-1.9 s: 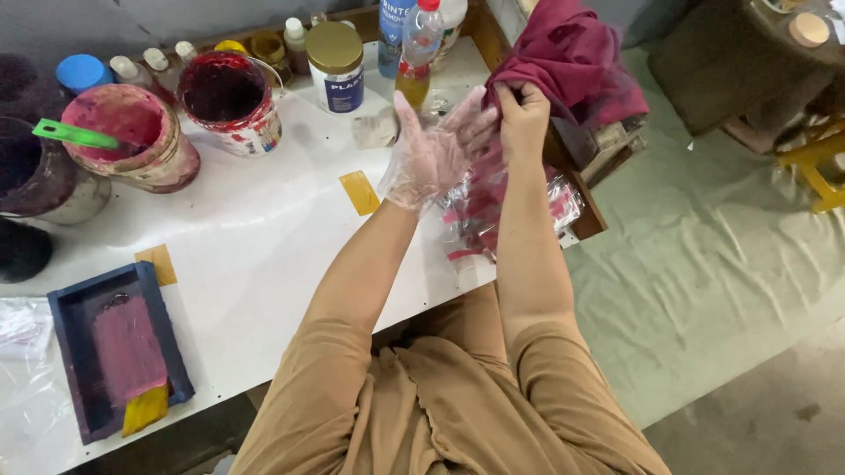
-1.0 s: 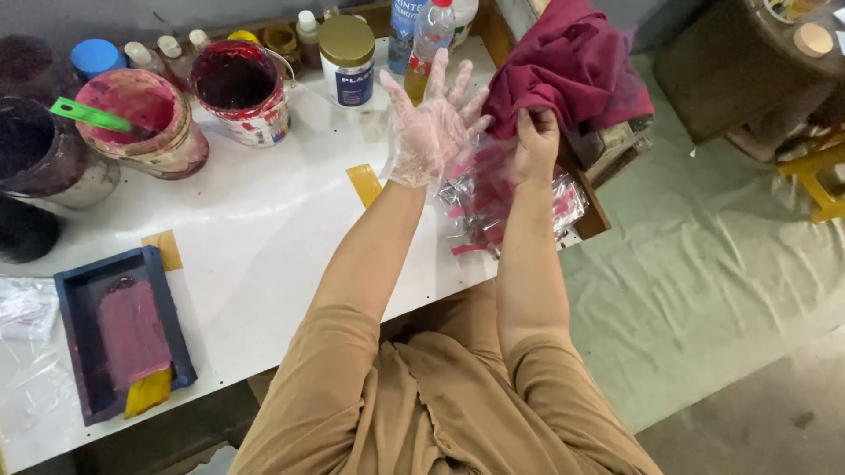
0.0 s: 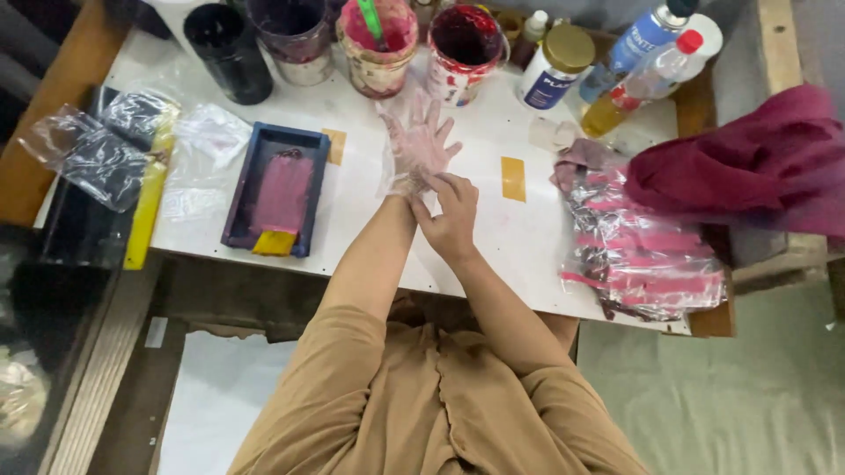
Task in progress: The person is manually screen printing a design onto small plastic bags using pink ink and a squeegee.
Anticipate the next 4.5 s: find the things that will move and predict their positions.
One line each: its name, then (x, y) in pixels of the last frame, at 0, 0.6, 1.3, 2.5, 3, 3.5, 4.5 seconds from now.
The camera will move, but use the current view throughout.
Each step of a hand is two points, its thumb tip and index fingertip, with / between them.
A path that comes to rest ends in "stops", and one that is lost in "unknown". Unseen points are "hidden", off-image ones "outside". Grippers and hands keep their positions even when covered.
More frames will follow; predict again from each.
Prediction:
strip of clear plastic bags: (198, 191) (198, 191) (198, 191) (198, 191) (198, 191) (190, 187) (429, 140)
left hand: (382, 112)/(413, 92) (364, 119)/(390, 105) (316, 125)/(356, 105) (288, 113)/(305, 103) (87, 222)/(117, 209) (83, 239)/(98, 227) (360, 127)/(364, 128)
right hand: (407, 198)/(419, 181) (373, 205)/(378, 203) (388, 214)/(397, 198) (370, 216)/(374, 217) (232, 211)/(224, 200) (202, 222)/(191, 203) (503, 156)/(511, 154)

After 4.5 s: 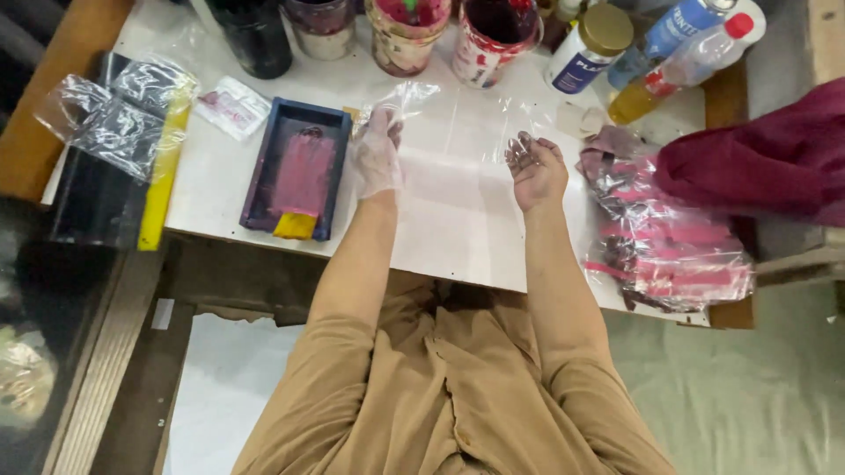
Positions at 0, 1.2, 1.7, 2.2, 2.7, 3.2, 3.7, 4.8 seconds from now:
strip of clear plastic bags: (456, 125) (459, 147) (451, 147) stops
left hand: (385, 111)/(388, 112) (387, 136)/(386, 145) (378, 128)/(372, 139) (368, 136)/(366, 150) (366, 138)/(355, 118) (376, 139)/(367, 126) (435, 164)/(404, 128) (422, 137)/(411, 106)
right hand: (529, 143)/(537, 141) (534, 143)/(542, 120) (529, 147)/(542, 123) (520, 147)/(535, 119) (539, 133)/(545, 117) (497, 165)/(514, 145) (490, 173)/(508, 152) (483, 158)/(503, 136)

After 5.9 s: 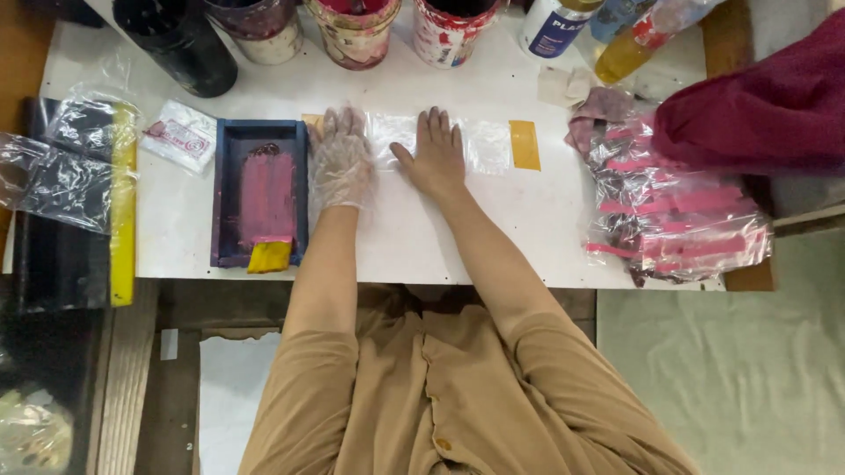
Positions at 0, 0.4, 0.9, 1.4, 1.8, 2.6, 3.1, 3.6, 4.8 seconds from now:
right hand: (393, 141)/(424, 115) (525, 131)/(543, 111) (497, 123)/(502, 126) (505, 114)/(513, 100) (472, 124)/(476, 124) (503, 115)/(506, 94) (489, 112)/(496, 87) (382, 145)/(406, 113) (517, 151)/(527, 153)

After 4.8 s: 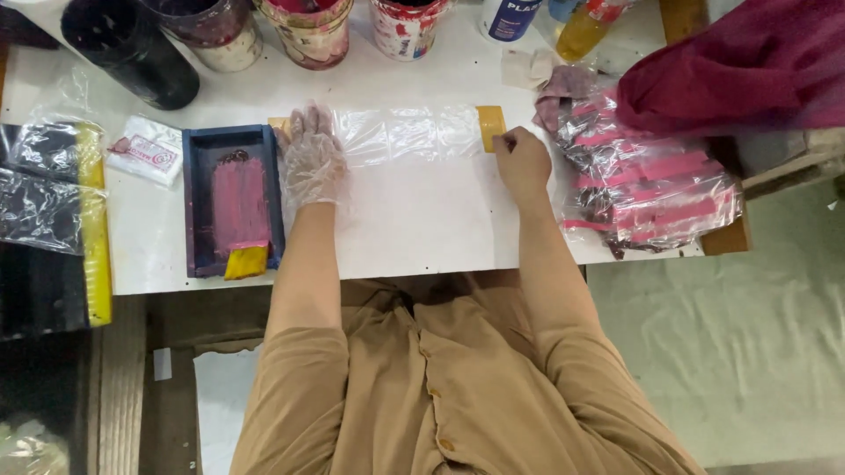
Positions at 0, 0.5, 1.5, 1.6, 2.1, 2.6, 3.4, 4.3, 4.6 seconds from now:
blue screen printing frame: (234, 199) (234, 199) (234, 199) (234, 199) (234, 199) (234, 199) (234, 199) (216, 206) (216, 205)
left hand: (333, 140)/(326, 110) (334, 141)/(327, 110) (334, 143)/(328, 112) (334, 143)/(328, 112) (333, 140)/(322, 113) (358, 187)/(328, 152) (370, 141)/(356, 115) (348, 140)/(308, 109) (376, 145)/(339, 110)
right hand: (492, 137)/(502, 138) (465, 134)/(474, 132) (437, 138)/(472, 108) (426, 135)/(461, 102) (430, 134)/(465, 103) (353, 199)/(356, 157) (441, 125)/(465, 98) (438, 122)/(470, 89) (438, 123)/(467, 96)

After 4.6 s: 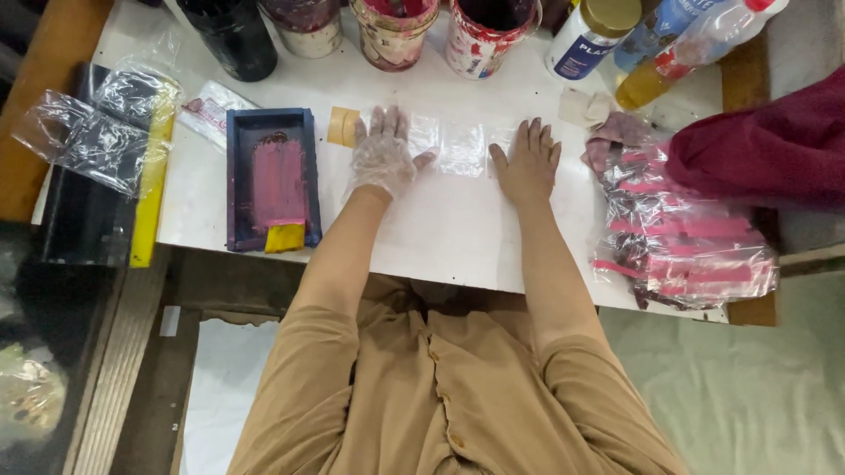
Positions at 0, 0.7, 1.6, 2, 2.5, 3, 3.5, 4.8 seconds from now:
left hand: (432, 152)/(404, 113) (430, 155)/(396, 112) (467, 172)/(434, 124) (515, 186)/(487, 132) (509, 180)/(478, 129) (494, 190)/(478, 130) (509, 186)/(483, 126) (548, 191)/(524, 131)
right hand: (493, 143)/(525, 124) (516, 151)/(544, 132) (526, 147)/(557, 128) (540, 150)/(563, 130) (550, 167)/(551, 145) (496, 161)/(502, 137) (557, 161)/(577, 143) (560, 161)/(580, 143)

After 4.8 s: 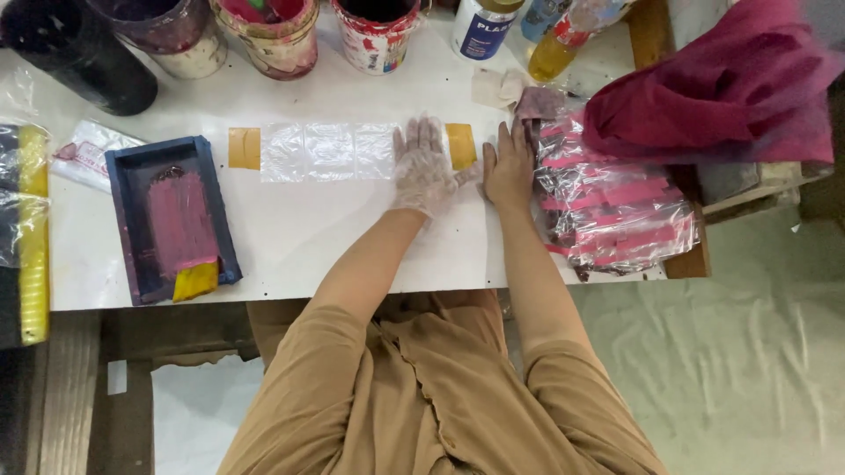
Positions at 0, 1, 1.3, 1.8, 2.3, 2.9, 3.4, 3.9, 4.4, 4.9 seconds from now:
left hand: (473, 180)/(439, 122) (357, 167)/(312, 125) (329, 164)/(279, 128) (328, 156)/(276, 117) (392, 192)/(351, 140) (456, 203)/(425, 144) (414, 185)/(379, 140) (355, 176)/(320, 135) (327, 158)/(293, 128) (317, 161)/(307, 130)
right hand: (485, 144)/(503, 123) (484, 142)/(502, 122) (484, 143)/(502, 123) (486, 142)/(503, 123) (486, 143)/(504, 124) (488, 147)/(509, 128) (481, 150)/(501, 128) (401, 161)/(425, 127) (414, 147)/(451, 121) (295, 171)/(318, 135)

